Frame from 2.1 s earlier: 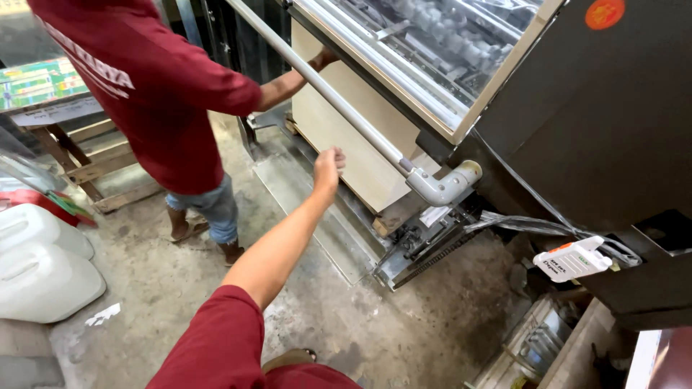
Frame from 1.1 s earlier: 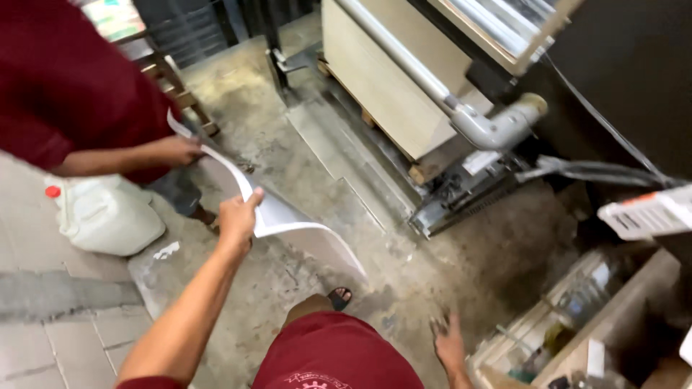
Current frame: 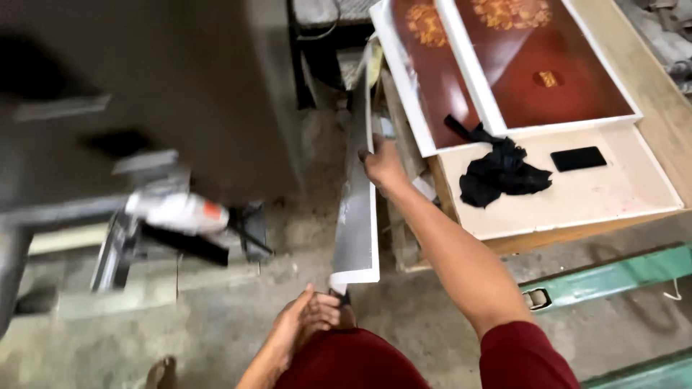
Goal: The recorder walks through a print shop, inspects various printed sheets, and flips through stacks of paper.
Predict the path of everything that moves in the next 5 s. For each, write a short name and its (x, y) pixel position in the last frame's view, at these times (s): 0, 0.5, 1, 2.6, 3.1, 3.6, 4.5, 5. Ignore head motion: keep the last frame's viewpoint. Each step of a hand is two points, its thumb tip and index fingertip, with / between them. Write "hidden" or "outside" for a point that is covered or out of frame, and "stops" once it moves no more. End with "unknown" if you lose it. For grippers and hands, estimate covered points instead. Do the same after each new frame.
stack of gray printed sheets with white borders: (355, 184) (375, 20) outside outside outside outside outside outside
left hand: (306, 284)/(331, 301) (293, 196)/(299, 199) (319, 143)/(315, 157) unknown
right hand: (360, 150)/(362, 137) outside outside outside outside outside outside outside

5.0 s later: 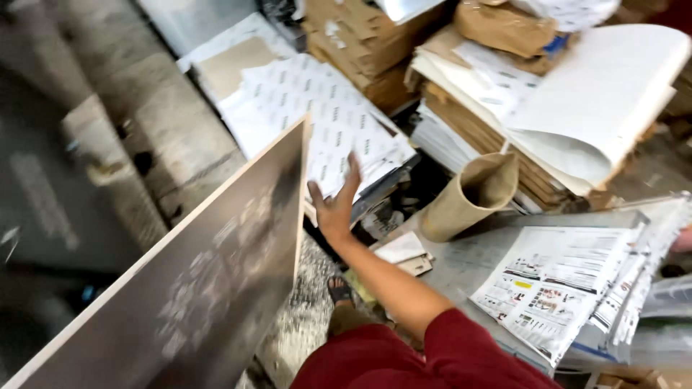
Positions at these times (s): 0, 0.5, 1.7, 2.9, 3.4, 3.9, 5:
stack of gray printed sheets with white borders: (194, 270) (168, 150) outside outside outside outside outside
right hand: (310, 182)/(352, 156) (277, 114)/(282, 104) outside outside outside outside outside

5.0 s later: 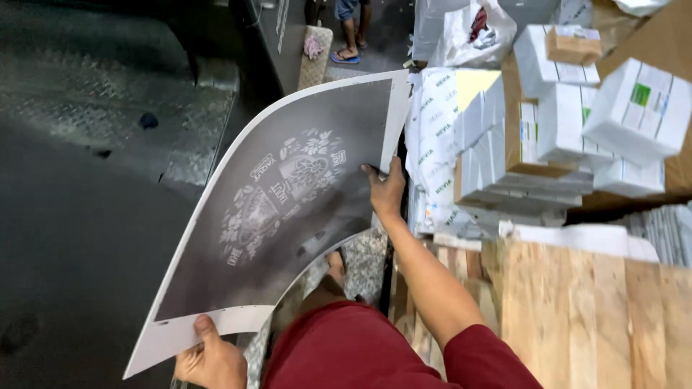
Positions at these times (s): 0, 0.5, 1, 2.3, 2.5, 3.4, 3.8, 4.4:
stack of gray printed sheets with white borders: (283, 200) (330, 155) (346, 122) (424, 126) (442, 119) (441, 14) outside outside
left hand: (202, 314)/(200, 310) (252, 249)/(251, 247) (282, 212)/(279, 211) (341, 194)/(340, 196) (355, 177)/(351, 179) (364, 73)/(367, 87) (293, 49)/(295, 60) (349, 78)/(349, 83)
right hand: (365, 166)/(380, 157) (401, 127)/(417, 120) (405, 95)/(418, 90) (513, 96)/(523, 89) (553, 93)/(563, 87) (489, 42)/(496, 32) (473, 5)/outside (445, 19)/(451, 15)

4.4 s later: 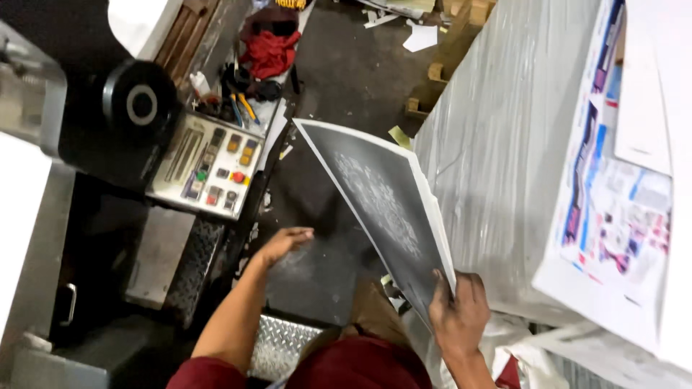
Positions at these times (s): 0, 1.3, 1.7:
stack of gray printed sheets with white borders: (378, 207) (380, 87) (379, 39)
left hand: (308, 235)/(312, 230) (360, 101)/(357, 99) (349, 102)/(345, 104)
right hand: (439, 272)/(448, 273) (421, 119)/(427, 120) (424, 77)/(431, 80)

